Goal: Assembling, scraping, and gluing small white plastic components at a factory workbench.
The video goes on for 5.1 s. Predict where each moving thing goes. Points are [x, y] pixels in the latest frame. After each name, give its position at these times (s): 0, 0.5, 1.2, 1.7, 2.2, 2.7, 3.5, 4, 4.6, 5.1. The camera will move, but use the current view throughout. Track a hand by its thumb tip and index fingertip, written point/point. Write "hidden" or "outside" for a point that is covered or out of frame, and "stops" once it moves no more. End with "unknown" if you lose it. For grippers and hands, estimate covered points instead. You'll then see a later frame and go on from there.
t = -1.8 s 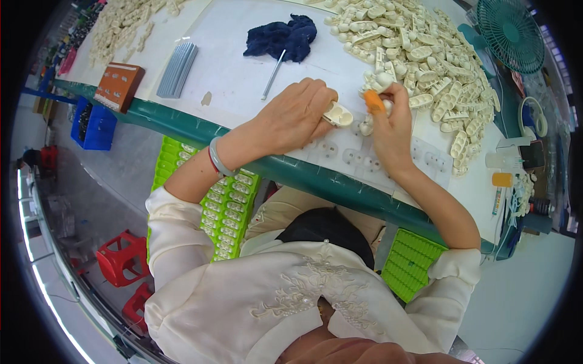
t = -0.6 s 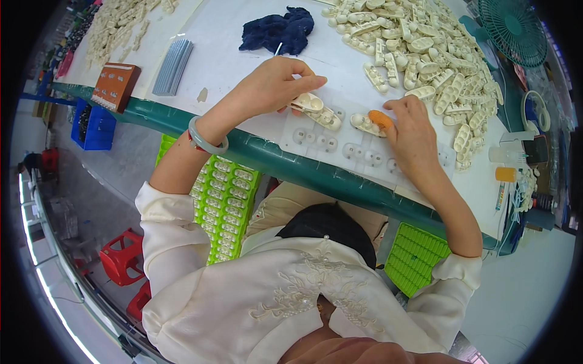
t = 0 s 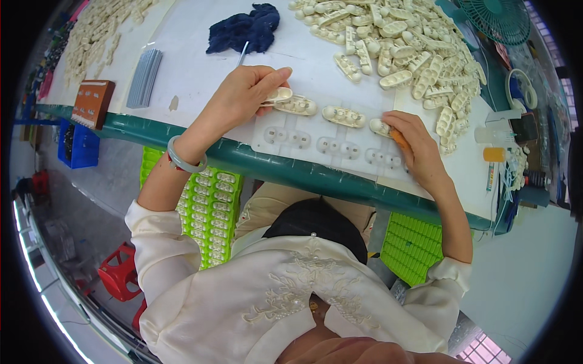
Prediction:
white plastic pod-shaped part: [278, 95] [246, 69] [287, 138] stops
white plastic pod-shaped part: hidden hidden hidden [336, 41] [357, 154] [346, 149] [356, 152] stops
white plastic pod-shaped part: hidden hidden hidden hidden hidden [427, 153] [427, 156] [432, 142] [428, 147] [424, 142]
white plastic pod-shaped part: hidden hidden hidden [430, 127] [432, 129] [435, 131] [452, 170] [415, 166] [417, 170] [425, 170]
white plastic pod-shaped part: hidden hidden hidden [444, 136] [445, 158] [453, 142] [468, 185] [431, 166] [432, 173] [438, 167]
left hand: [289, 75]/[286, 96] [251, 71]/[260, 72] [307, 104]/[325, 70] [323, 48]/[336, 31] [337, 161]/[360, 143] [331, 159]/[349, 137] [419, 148]/[433, 146] [420, 145]/[427, 139] [421, 150]/[427, 139] [414, 140]/[422, 125]
right hand: [396, 136]/[390, 118] [304, 110]/[297, 95] [359, 88]/[362, 74] [447, 140]/[439, 126] [454, 176]/[454, 160] [471, 144]/[445, 122] [487, 186]/[461, 165] [435, 179]/[425, 167] [428, 189]/[436, 170] [427, 185]/[437, 163]

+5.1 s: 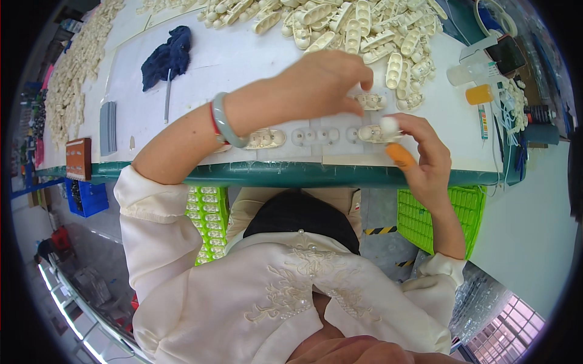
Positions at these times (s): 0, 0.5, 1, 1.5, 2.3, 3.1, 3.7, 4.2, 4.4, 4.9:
white plastic pod-shaped part: [368, 102] [364, 103] [364, 103] [364, 103] [364, 103] [363, 97] [356, 98] stops
white plastic pod-shaped part: [390, 126] [313, 136] stops
clear glue bottle with needle tip: [466, 74] [466, 74] [466, 74] [466, 74] [472, 123] [471, 138] stops
left hand: [356, 103]/[360, 83] [277, 133]/[281, 105] [342, 113]/[351, 87] [402, 104]/[407, 74] [472, 141]/[484, 75] [355, 107]/[349, 85] [364, 142]/[369, 113] [358, 146]/[364, 124] [353, 144]/[360, 123] [338, 108]/[345, 78]
right hand: [384, 151]/[387, 122] [382, 150]/[385, 122] [386, 148]/[389, 125] [479, 102]/[496, 100] [487, 137]/[462, 103] [485, 147]/[461, 122] [485, 147]/[460, 122] [484, 147]/[461, 123] [482, 146]/[462, 124] [484, 151]/[461, 119]

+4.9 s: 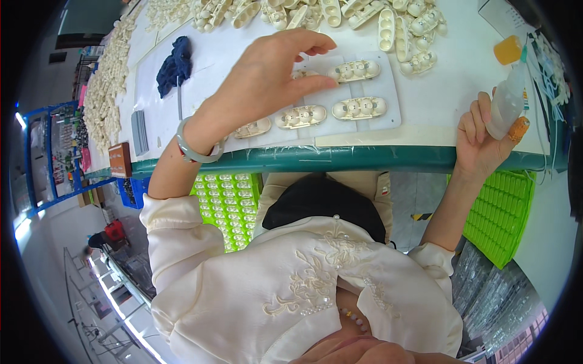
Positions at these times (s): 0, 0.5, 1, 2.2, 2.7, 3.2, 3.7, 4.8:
clear glue bottle with needle tip: [507, 107] [508, 105] [506, 101] [382, 39] [253, 72] [212, 97] [212, 92] [215, 93]
left hand: [329, 83]/[332, 49] [359, 81]/[370, 58] [357, 84]/[365, 59] [274, 315]/[238, 314] [138, 254]/[118, 219] [147, 238]/[159, 173] [144, 257]/[123, 191] [157, 259]/[165, 189]
right hand: [523, 125]/[492, 84] [522, 127]/[501, 89] [520, 127]/[499, 86] [418, 37]/[389, 7] [241, 81]/[270, 34] [216, 104]/[224, 63] [218, 96]/[218, 64] [226, 104]/[215, 65]

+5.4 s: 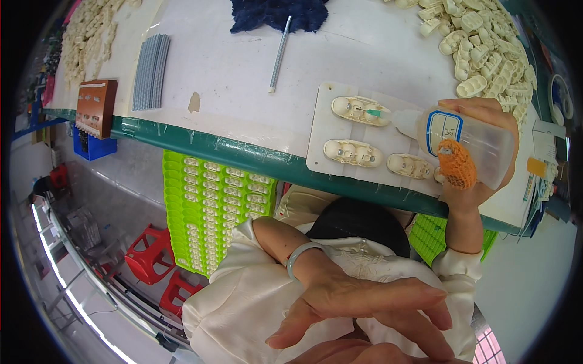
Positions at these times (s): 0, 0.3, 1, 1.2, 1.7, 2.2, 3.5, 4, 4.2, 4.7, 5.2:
clear glue bottle with needle tip: [461, 144] [462, 144] [482, 144] [503, 158] [478, 161] [507, 184] [497, 189] [519, 210] [513, 200] [514, 199] [509, 197]
left hand: [277, 345]/[458, 263] [264, 345]/[462, 271] [288, 331]/[417, 289] outside/[249, 330] [199, 346]/[214, 349] [214, 355]/[229, 320] [249, 348]/[295, 317] outside outside outside outside
right hand: [434, 136]/[464, 106] [425, 139]/[465, 106] [469, 150]/[479, 106] [501, 161]/[498, 119] [458, 158]/[478, 129] [500, 190]/[504, 150] [485, 189]/[503, 165] [515, 214]/[523, 182] [511, 201]/[519, 179] [510, 190]/[518, 179] [513, 192]/[514, 175]

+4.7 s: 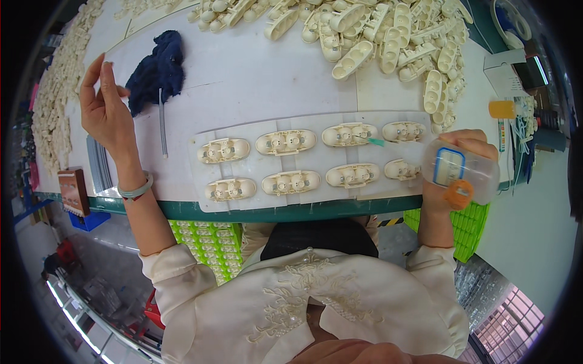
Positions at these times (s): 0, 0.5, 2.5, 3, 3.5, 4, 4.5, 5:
clear glue bottle with needle tip: [457, 170] [454, 167] [451, 209] [329, 216] [360, 222] [360, 217] [402, 221] [391, 225]
left hand: [107, 67]/[106, 56] [115, 65]/[117, 52] [98, 64]/[113, 51] [91, 56]/[108, 45] [92, 58]/[108, 46] [97, 56]/[107, 47] [109, 60]/[119, 57] [105, 68]/[110, 62]
right hand: [445, 162]/[459, 142] [454, 162]/[456, 137] [470, 252]/[460, 183] [300, 204]/[336, 187] [330, 209]/[366, 190] [342, 217]/[371, 183] [384, 245]/[411, 189] [370, 217]/[397, 193]

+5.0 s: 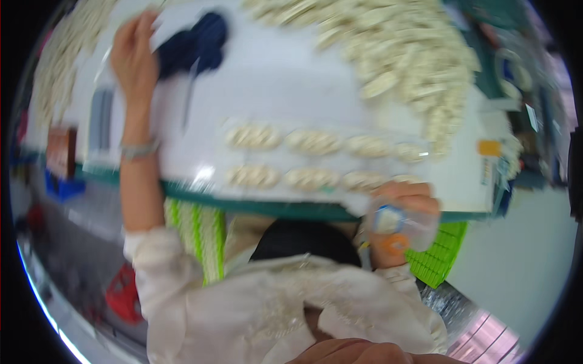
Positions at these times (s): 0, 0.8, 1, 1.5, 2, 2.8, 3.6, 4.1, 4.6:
clear glue bottle with needle tip: [399, 223] [418, 206] [427, 214] [410, 216] [443, 220] [441, 221] [447, 218] [459, 219] [456, 219]
left hand: [148, 16]/[153, 14] [162, 20]/[158, 15] [166, 14]/[161, 9] [165, 8]/[162, 7] [164, 16]/[161, 10] [164, 16]/[160, 12] [161, 17]/[157, 13] [162, 17]/[159, 14] [158, 21]/[154, 18]
right hand: [383, 213]/[405, 197] [406, 200]/[419, 186] [429, 221]/[429, 188] [392, 220]/[420, 190] [443, 242]/[450, 196] [421, 236]/[448, 199] [438, 224]/[450, 194] [459, 237]/[460, 199] [453, 225]/[460, 197]

